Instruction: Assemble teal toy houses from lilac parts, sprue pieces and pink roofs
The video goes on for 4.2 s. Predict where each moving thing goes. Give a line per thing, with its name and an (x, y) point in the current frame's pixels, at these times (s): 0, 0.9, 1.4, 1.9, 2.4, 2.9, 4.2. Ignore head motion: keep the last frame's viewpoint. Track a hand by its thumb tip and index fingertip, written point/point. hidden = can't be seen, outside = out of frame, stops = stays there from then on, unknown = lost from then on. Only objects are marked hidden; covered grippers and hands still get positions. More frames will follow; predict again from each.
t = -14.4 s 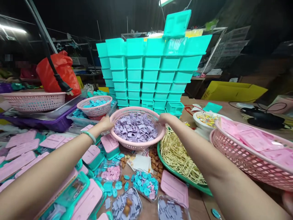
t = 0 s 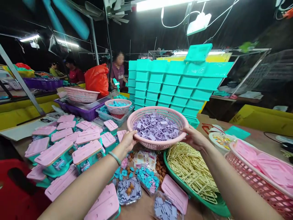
pink basket of lilac parts: (157, 127) (147, 121) (147, 127) (146, 128) stops
left hand: (134, 126)/(135, 126) (126, 113)/(127, 113) (127, 121)/(128, 122) unknown

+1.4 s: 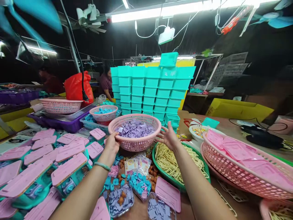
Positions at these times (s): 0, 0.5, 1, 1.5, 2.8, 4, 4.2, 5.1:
right hand: (161, 123)/(155, 126) (136, 148)/(137, 146) (131, 164)/(130, 159) (175, 195)/(167, 186) outside outside outside outside

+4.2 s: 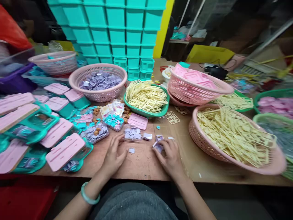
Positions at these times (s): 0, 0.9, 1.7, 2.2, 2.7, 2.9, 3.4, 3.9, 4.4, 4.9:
teal toy house shell: (120, 62) (120, 62) (120, 62) (119, 60) (132, 33) (141, 50) (113, 147) (116, 157) (109, 159) (114, 157)
teal toy house shell: (147, 65) (147, 65) (147, 65) (145, 63) (156, 41) (161, 90) (178, 125) (177, 128) stops
left hand: (126, 147)/(125, 136) (82, 164)/(76, 153) (139, 83)/(138, 74) (126, 59)/(124, 55) (138, 41)/(138, 39) (141, 38)/(138, 36) (125, 159)/(127, 159) (108, 170)/(100, 147) (91, 151)/(101, 144) (101, 151)/(105, 148)
right hand: (155, 147)/(158, 143) (105, 158)/(98, 155) (132, 72)/(133, 69) (143, 64)/(145, 60) (153, 51)/(150, 54) (169, 86)/(169, 86) (181, 127)/(180, 126) (131, 153)/(133, 156) (131, 153)/(132, 151) (140, 146)/(138, 148)

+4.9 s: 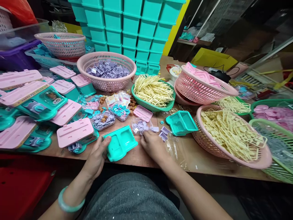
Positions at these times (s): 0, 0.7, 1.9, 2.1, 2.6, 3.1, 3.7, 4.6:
teal toy house shell: (120, 143) (130, 143) (130, 142) (129, 143) (129, 142) (122, 143) (122, 149) (139, 151)
small flat lilac part: hidden (133, 145) (129, 145) (132, 146) (128, 146) (117, 141) (117, 146) (135, 148)
small brown bear figure: hidden hidden hidden hidden hidden hidden (132, 146) (151, 147)
left hand: (111, 135)/(113, 134) (126, 139)/(123, 139) (126, 141)/(121, 141) (126, 140)/(122, 141) (126, 143)/(120, 142) (112, 135)/(114, 138) (113, 139)/(117, 139) (138, 140)/(136, 136)
right hand: (144, 136)/(142, 138) (134, 145)/(134, 153) (131, 147)/(129, 152) (131, 147)/(130, 154) (129, 150)/(128, 157) (133, 112)/(129, 111) (132, 145)/(126, 141) (177, 136)/(176, 136)

